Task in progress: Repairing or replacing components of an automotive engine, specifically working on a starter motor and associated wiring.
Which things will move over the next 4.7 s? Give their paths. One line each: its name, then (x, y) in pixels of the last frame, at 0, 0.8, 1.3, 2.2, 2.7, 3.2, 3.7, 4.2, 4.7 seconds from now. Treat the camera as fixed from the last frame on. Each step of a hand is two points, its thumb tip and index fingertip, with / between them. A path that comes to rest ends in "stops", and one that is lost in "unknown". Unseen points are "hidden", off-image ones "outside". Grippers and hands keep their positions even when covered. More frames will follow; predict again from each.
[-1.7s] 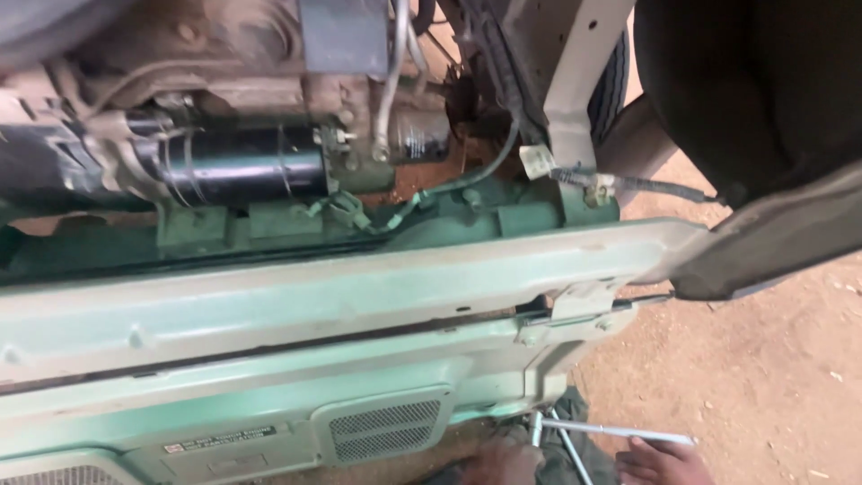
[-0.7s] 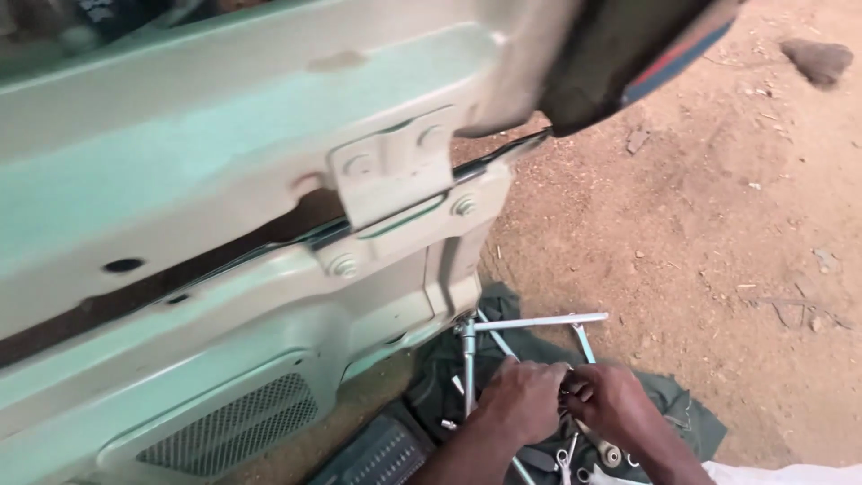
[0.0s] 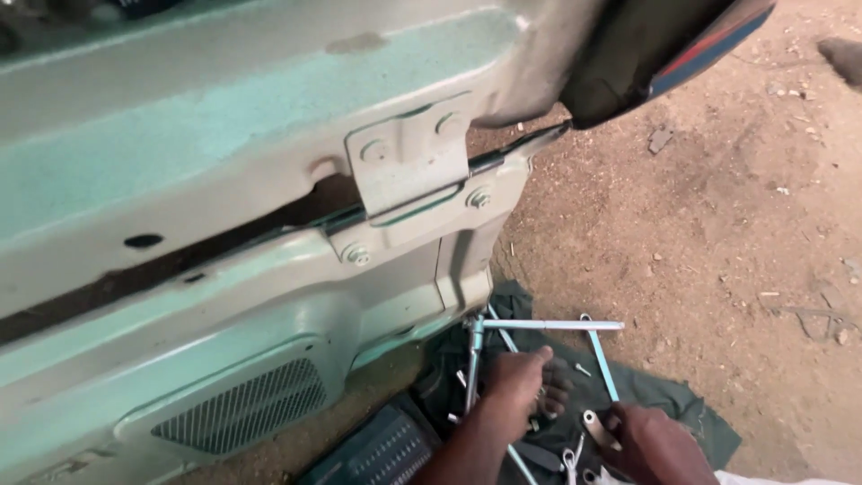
beige bent metal bracket: (599, 431) (509, 389) (519, 367) (526, 376) (382, 361) hidden hidden hidden hidden
left hand: (544, 350)/(559, 370) (507, 353)/(514, 377) (498, 347)/(515, 358) (515, 351)/(511, 372) unknown
right hand: (598, 441)/(613, 431) (530, 440)/(542, 431) (573, 384)/(585, 379) (625, 426)/(625, 418) (592, 331)/(563, 303) outside/(38, 72) outside/(60, 104) outside (79, 5)/outside

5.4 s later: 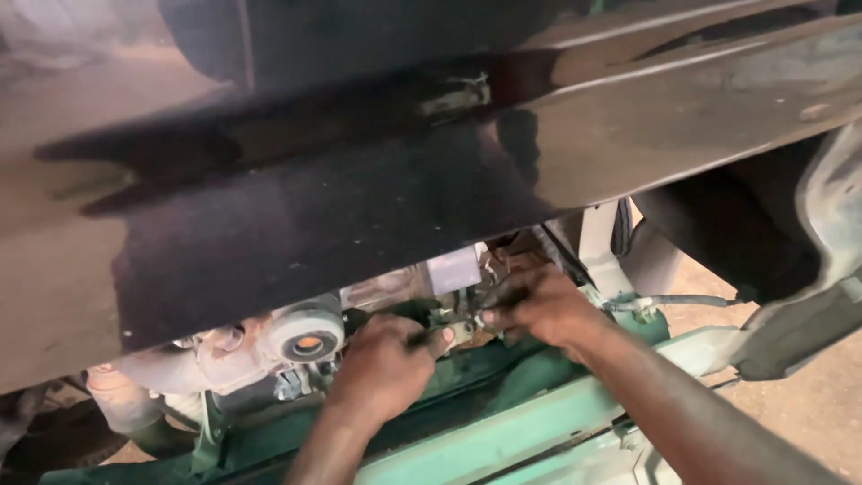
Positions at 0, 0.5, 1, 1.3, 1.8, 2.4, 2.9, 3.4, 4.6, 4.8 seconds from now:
beige bent metal bracket: (457, 333) (472, 338) (478, 362) hidden hidden hidden hidden hidden hidden hidden
left hand: (448, 335)/(418, 341) (477, 322)/(442, 327) (447, 369)/(449, 334) (400, 410)/(407, 385) (399, 400)/(404, 390) (439, 355)/(435, 361) (434, 356)/(428, 361) (427, 355)/(426, 362) stops
right hand: (485, 318)/(489, 313) (485, 351)/(482, 329) (477, 350)/(468, 340) (491, 326)/(475, 324) (467, 316)/(460, 310) (454, 327)/(452, 323) (451, 346)/(447, 335) (450, 346)/(452, 339) (446, 353)/(451, 339) (451, 358)/(454, 350)

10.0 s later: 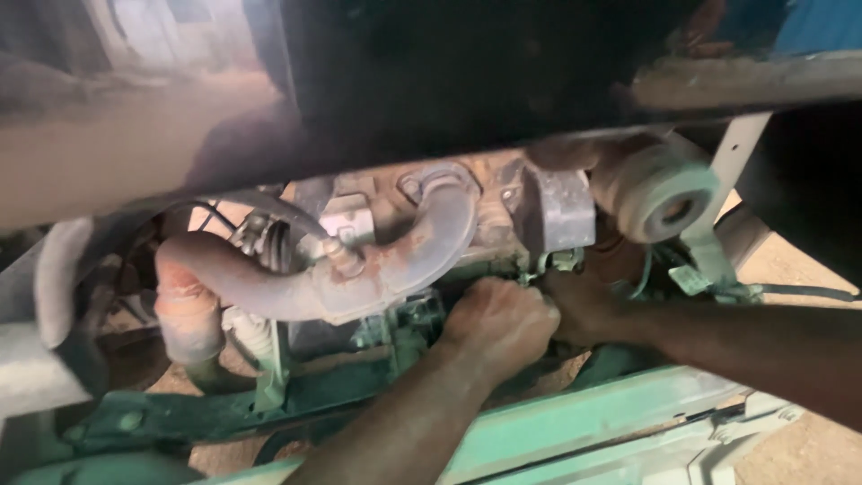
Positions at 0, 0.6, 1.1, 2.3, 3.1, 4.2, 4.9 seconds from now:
right hand: (531, 327)/(536, 321) (529, 336)/(527, 326) (534, 332)/(532, 323) (530, 328)/(533, 316) (530, 331)/(532, 333) (521, 330)/(519, 326) (529, 334)/(518, 321)

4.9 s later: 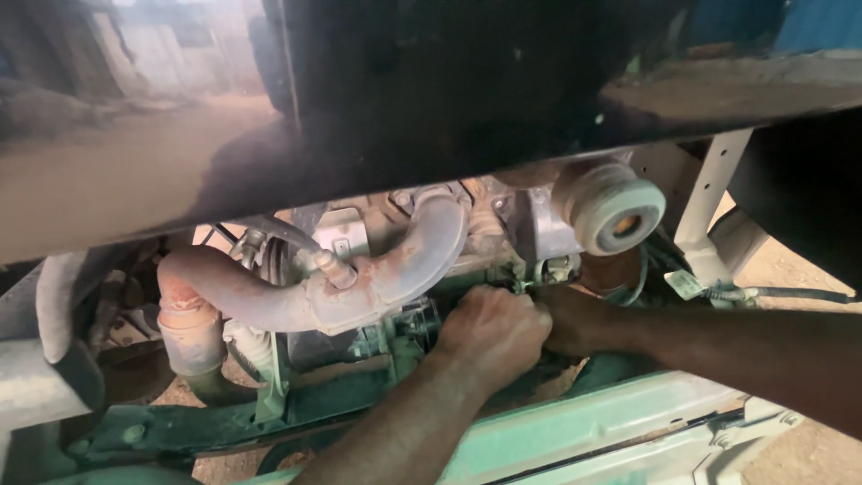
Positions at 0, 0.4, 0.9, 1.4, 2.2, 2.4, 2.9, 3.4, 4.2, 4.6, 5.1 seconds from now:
small metal nut: hidden hidden hidden hidden hidden (582, 398) (581, 306) hidden hidden hidden hidden
left hand: (524, 332)/(522, 335) (526, 325)/(524, 331) (528, 322)/(525, 331) (564, 269)/(558, 276) (477, 335)/(554, 274) (475, 328)/(559, 273) (579, 263)/(557, 264) (520, 331)/(499, 352) (525, 328)/(529, 305) (507, 329)/(492, 337) (511, 327)/(515, 316)
right hand: (528, 338)/(517, 324) (521, 302)/(505, 312) (534, 336)/(519, 317) (633, 284)/(625, 285) (612, 410)/(579, 390) (610, 405)/(571, 392) (603, 298)/(593, 295) (557, 347)/(555, 327) (548, 309)/(544, 306) (565, 307)/(550, 298) (559, 322)/(542, 309)

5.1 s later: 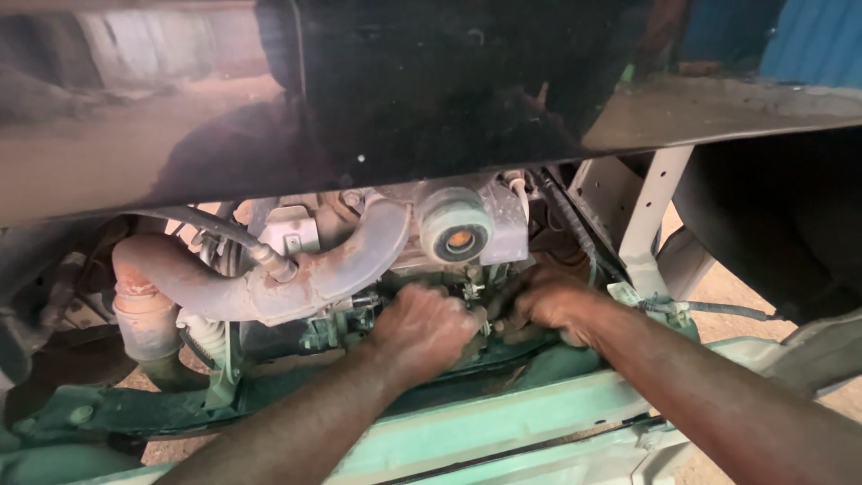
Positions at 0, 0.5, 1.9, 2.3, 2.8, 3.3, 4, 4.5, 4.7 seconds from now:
left hand: (458, 326)/(464, 317) (471, 315)/(462, 315) (453, 322)/(464, 275) (455, 329)/(468, 278) (459, 317)/(459, 280) (457, 310)/(457, 283) (455, 305)/(454, 285) (454, 303)/(454, 275) (454, 304)/(453, 275)
right hand: (505, 324)/(491, 311) (500, 306)/(497, 315) (486, 305)/(490, 308) (502, 310)/(501, 296) (488, 303)/(505, 310) (504, 312)/(508, 305) (484, 294)/(506, 310) (506, 304)/(512, 305) (494, 308)/(492, 303)

